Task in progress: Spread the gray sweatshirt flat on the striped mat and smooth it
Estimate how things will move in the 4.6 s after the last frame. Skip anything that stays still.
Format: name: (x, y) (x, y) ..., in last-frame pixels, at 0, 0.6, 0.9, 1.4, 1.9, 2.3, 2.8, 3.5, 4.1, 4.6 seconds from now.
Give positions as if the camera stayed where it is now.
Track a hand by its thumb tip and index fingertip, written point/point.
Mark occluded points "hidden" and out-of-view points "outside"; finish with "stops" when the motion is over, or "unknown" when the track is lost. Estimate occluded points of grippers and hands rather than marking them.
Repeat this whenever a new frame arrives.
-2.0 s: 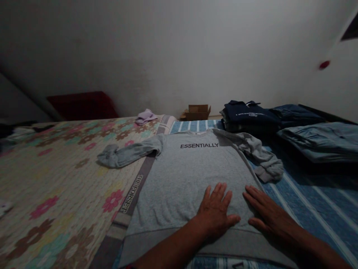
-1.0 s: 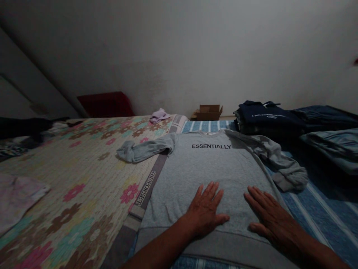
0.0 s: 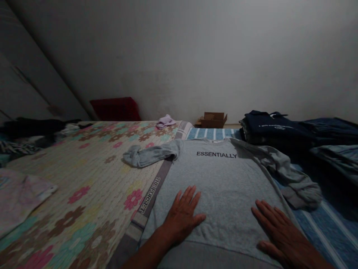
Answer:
left hand: (202, 217)/(200, 195) (174, 207)/(174, 191) (170, 209)/(172, 194) (189, 209)/(189, 193) (198, 214)/(199, 194) (211, 210)/(210, 190) (232, 209)/(228, 187) (252, 218)/(247, 194) (252, 218)/(248, 197) (245, 223)/(239, 201)
right hand: (261, 243)/(253, 213) (259, 241)/(252, 211) (258, 241)/(252, 211) (257, 240)/(253, 210) (257, 239)/(253, 209) (256, 238)/(254, 208) (255, 237)/(252, 208) (256, 236)/(250, 203) (258, 230)/(253, 198) (260, 230)/(255, 199)

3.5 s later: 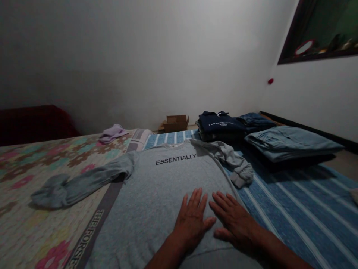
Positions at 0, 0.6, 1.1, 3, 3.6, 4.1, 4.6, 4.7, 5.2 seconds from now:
gray sweatshirt: (172, 196) (172, 196) (172, 196) (172, 196) (172, 196) (171, 202) (170, 209) (170, 209) (166, 207)
left hand: (212, 219)/(207, 196) (212, 219)/(208, 198) (207, 227)/(201, 206) outside/(165, 261) outside/(168, 265) outside/(184, 260) (198, 258)/(194, 223) (195, 216)/(196, 210) (191, 182)/(186, 191)
right hand: (216, 236)/(209, 204) (215, 231)/(211, 198) (216, 230)/(212, 199) (237, 201)/(240, 193) (236, 199)/(239, 196) unknown

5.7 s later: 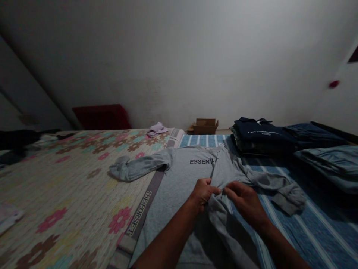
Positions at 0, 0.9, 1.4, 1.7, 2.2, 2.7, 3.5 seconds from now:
gray sweatshirt: (201, 198) (199, 194) (190, 196) (182, 198) (181, 197) (184, 197) (180, 196)
left hand: (222, 194)/(219, 187) (217, 193)/(216, 187) (184, 196)/(184, 186) (174, 197)/(178, 194) (182, 193)/(182, 191) (179, 193)/(178, 189) (187, 198)/(187, 196)
right hand: (225, 189)/(226, 196) (232, 166)/(233, 167) (208, 177)/(210, 180) (181, 192)/(185, 196) (174, 205)/(173, 205) (198, 177)/(201, 179) (181, 186)/(187, 188)

